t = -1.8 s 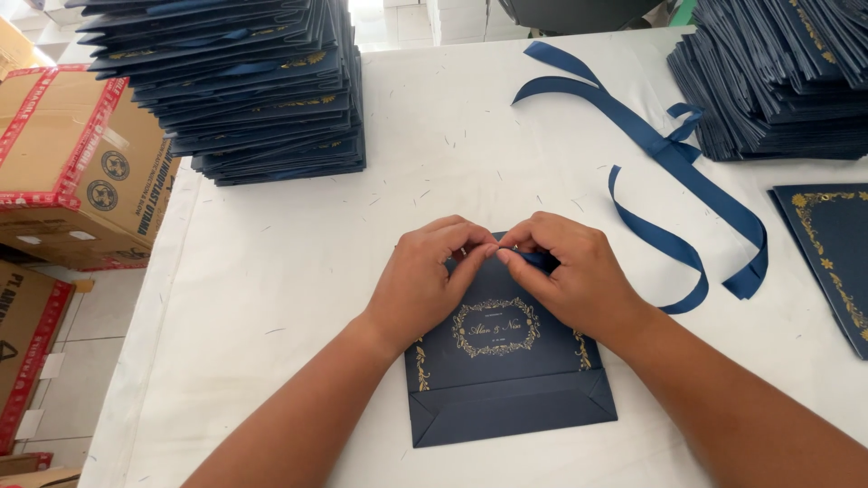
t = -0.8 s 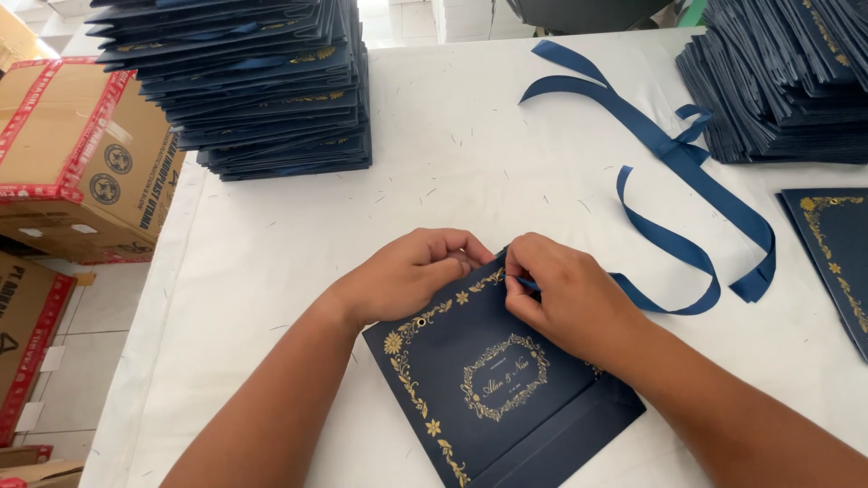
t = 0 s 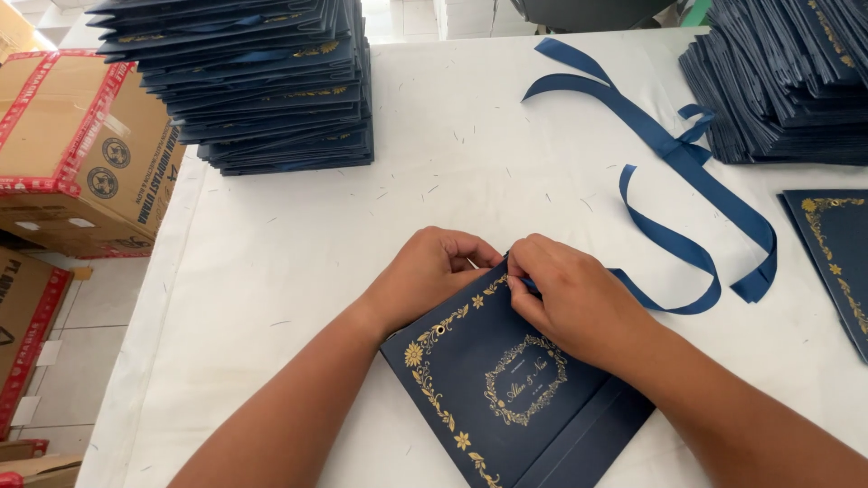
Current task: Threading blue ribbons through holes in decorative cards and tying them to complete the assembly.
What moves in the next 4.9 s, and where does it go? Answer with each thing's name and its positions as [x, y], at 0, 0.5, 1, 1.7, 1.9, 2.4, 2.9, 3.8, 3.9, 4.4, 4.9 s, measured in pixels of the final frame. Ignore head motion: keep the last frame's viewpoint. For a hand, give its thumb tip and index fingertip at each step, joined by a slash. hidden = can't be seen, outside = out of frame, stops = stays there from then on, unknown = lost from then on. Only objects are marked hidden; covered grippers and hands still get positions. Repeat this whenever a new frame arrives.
navy card bag with gold floral print: [521, 380] [525, 382] [528, 383] [521, 378] [524, 380] [514, 375] [566, 383] [573, 387] stops
blue satin ribbon: [712, 289] [712, 291] [712, 291] [641, 238] [540, 268] [458, 225] [494, 234] [539, 245] [539, 241] [542, 250] [548, 257]
left hand: [499, 281]/[508, 273] [504, 286]/[515, 283] [487, 276]/[496, 278] [470, 225]/[472, 216] [545, 303]/[518, 279] [459, 206]/[451, 182] [371, 167]/[387, 138] [499, 228]/[494, 190] [501, 227]/[496, 193] [518, 246]/[519, 222] [510, 242]/[513, 232]
right hand: [513, 278]/[520, 285] [520, 284]/[526, 292] [507, 306]/[508, 260] [545, 276]/[533, 256] [530, 233]/[526, 210] [474, 314]/[482, 233] [523, 318]/[574, 250] [532, 236]/[530, 220] [540, 234]/[536, 209] [524, 244]/[527, 220] [521, 243]/[518, 237]

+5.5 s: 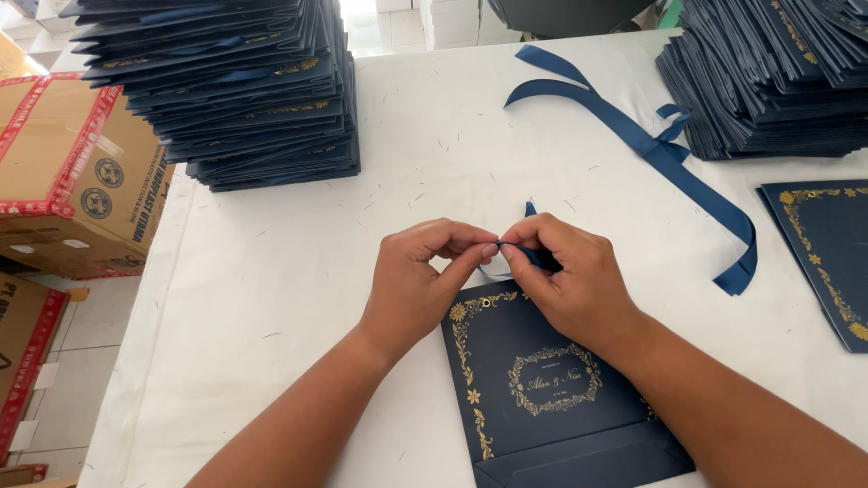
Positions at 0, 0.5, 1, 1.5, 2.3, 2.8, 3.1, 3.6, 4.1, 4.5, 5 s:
navy card bag with gold floral print: [556, 385] [556, 385] [556, 385] [556, 385] [556, 385] [556, 385] [556, 385] [555, 391] [565, 412] [544, 382] [548, 377]
blue satin ribbon: [529, 259] [505, 273] [504, 273] [521, 267] [505, 265] [503, 267] [523, 273] [605, 367] [537, 358] [532, 390] [532, 392]
left hand: [492, 247]/[497, 238] [487, 247]/[492, 238] [483, 252]/[491, 250] [479, 256]/[487, 250] [490, 252]/[492, 239] [490, 245]/[492, 246] [497, 243]/[484, 215] [598, 471]/[642, 456] [509, 332]/[485, 313] [477, 288]/[483, 294] [482, 290]/[488, 297]
right hand: [505, 244]/[506, 245] [506, 246]/[504, 249] [503, 249]/[505, 250] [500, 255]/[499, 244] [507, 240]/[508, 245] [503, 246]/[502, 243] [543, 238]/[537, 238] [774, 478]/[755, 483] [525, 308]/[527, 318] [502, 297]/[515, 309] [501, 299]/[512, 310]

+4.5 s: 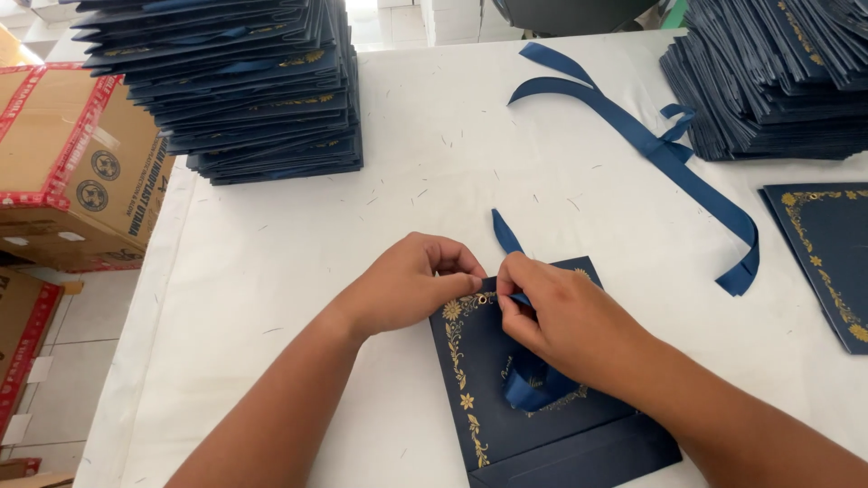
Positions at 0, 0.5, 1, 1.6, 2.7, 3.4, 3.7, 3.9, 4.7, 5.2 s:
navy card bag with gold floral print: [545, 380] [549, 375] [554, 377] [549, 384] [548, 388] [548, 399] [548, 403] [548, 403] [493, 402] [505, 409]
blue satin ribbon: [533, 388] [533, 390] [525, 385] [520, 404] [515, 412] [499, 349] [507, 387] [507, 387] [487, 321] [489, 316]
left hand: [479, 285]/[485, 291] [484, 287]/[490, 294] [489, 282]/[496, 293] [452, 316]/[487, 312] [464, 316]/[484, 318] [426, 244]/[432, 237] [421, 220]/[412, 225] [472, 280]/[420, 299] [453, 257]/[417, 270] [439, 258]/[427, 263]
right hand: [505, 295]/[517, 307] [503, 296]/[514, 308] [502, 301]/[513, 306] [496, 320]/[501, 324] [487, 330]/[498, 332] [455, 372]/[467, 277] [516, 252]/[509, 240] [507, 281]/[527, 276] [499, 270]/[529, 277] [514, 241]/[518, 251]

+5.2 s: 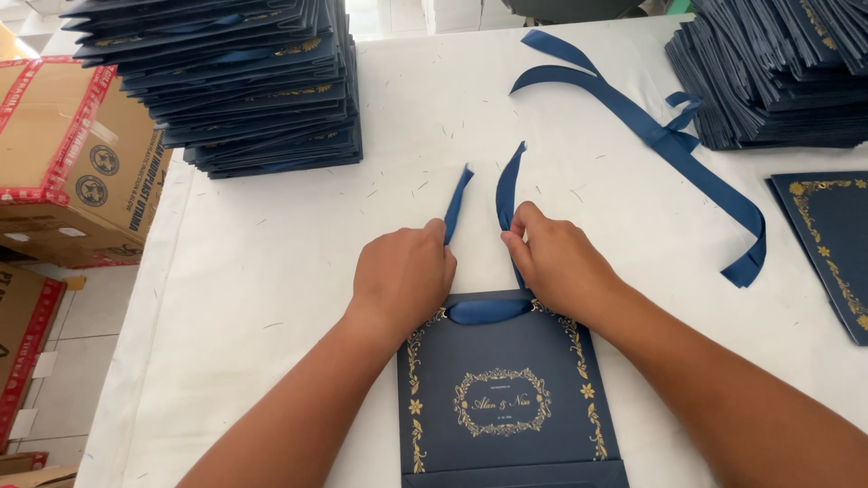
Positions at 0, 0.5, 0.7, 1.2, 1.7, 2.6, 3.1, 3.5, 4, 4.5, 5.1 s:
navy card bag with gold floral print: [505, 404] [503, 403] [503, 403] [503, 403] [503, 403] [503, 403] [503, 403] [503, 403] [503, 403] [496, 393] [485, 383]
blue satin ribbon: [488, 310] [489, 309] [489, 309] [488, 307] [487, 308] [487, 307] [488, 306] [487, 305] [487, 304] [480, 294] [456, 263]
left hand: [437, 252]/[426, 257] [434, 208]/[419, 227] [439, 205]/[423, 211] [435, 175]/[446, 179] [426, 191]/[413, 148] [461, 202]/[462, 185] [441, 184]/[454, 173] [458, 206]/[464, 182] [441, 182]/[451, 183] [423, 164]/[434, 173] [397, 156]/[409, 170]
right hand: [513, 234]/[517, 244] [532, 196]/[532, 211] [501, 199]/[518, 202] [488, 197]/[483, 180] [476, 195]/[470, 198] [468, 190]/[466, 187] [462, 186]/[465, 189] [453, 206]/[458, 206] [446, 216]/[447, 213] [454, 230]/[444, 233] [450, 237]/[438, 239]

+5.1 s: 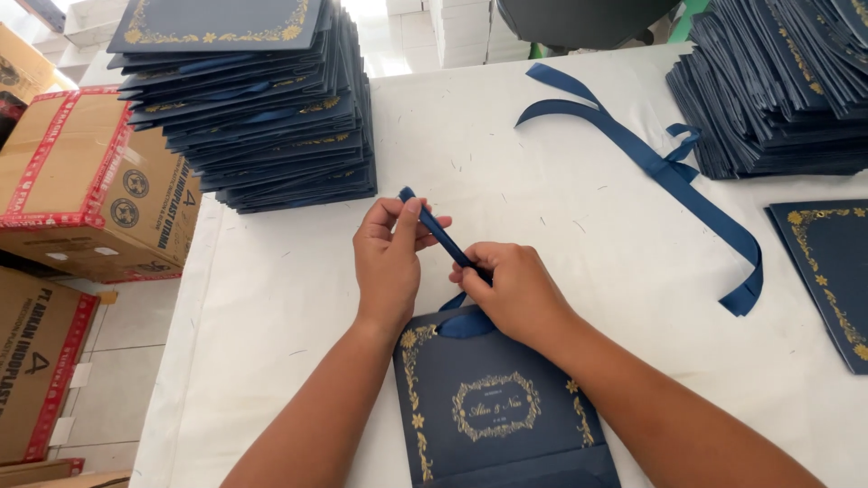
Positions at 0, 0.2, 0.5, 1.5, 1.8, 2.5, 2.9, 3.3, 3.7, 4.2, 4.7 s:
navy card bag with gold floral print: [496, 408] [503, 384] [511, 347] [507, 344] [501, 350] [494, 361] [496, 361] [496, 358] [497, 352] stops
blue satin ribbon: [468, 298] [468, 278] [456, 241] [464, 243] [456, 247] [450, 263] [456, 261] [459, 261] [463, 256] [476, 247] [467, 260]
left hand: [413, 200]/[424, 212] [398, 201]/[405, 211] [408, 196]/[415, 208] [449, 251]/[441, 181] [444, 264]/[436, 188] [440, 257]/[426, 203] [453, 252]/[437, 186] [451, 248]/[454, 192] [460, 248]/[462, 197] [475, 254]/[472, 200] [469, 238]/[468, 226]
right hand: [462, 272]/[451, 273] [474, 261]/[457, 225] [462, 257]/[456, 257] [470, 239]/[471, 250] [461, 251]/[464, 253] [459, 251]/[461, 253] [466, 257]/[468, 266] [470, 252]/[466, 258] [474, 247]/[468, 248] [476, 239]/[470, 222] [478, 238]/[474, 232]

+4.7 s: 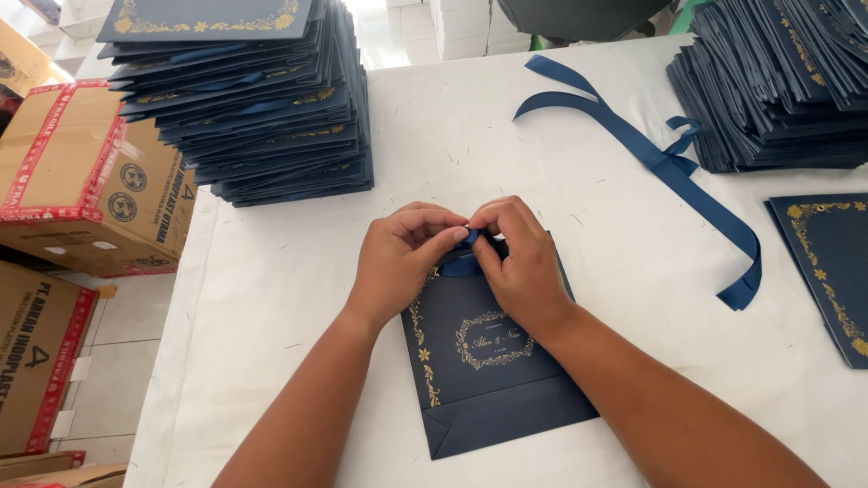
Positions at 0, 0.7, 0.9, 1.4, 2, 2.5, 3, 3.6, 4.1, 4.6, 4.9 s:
left hand: [466, 232]/[465, 219] [447, 216]/[449, 218] [454, 221]/[454, 224] [460, 226]/[463, 227] [439, 210]/[445, 216] [491, 252]/[479, 204] [477, 236]/[476, 222] [487, 243]/[486, 240] [481, 234]/[485, 218] [449, 226]/[473, 248] [454, 227]/[474, 255]
right hand: [475, 231]/[471, 225] [466, 231]/[468, 230] [461, 232]/[463, 234] [465, 232]/[467, 238] [466, 232]/[461, 240] [471, 222]/[467, 227] [466, 226]/[468, 225] [476, 221]/[474, 227] [466, 223]/[470, 223] [478, 222]/[472, 217] [478, 219]/[477, 219]

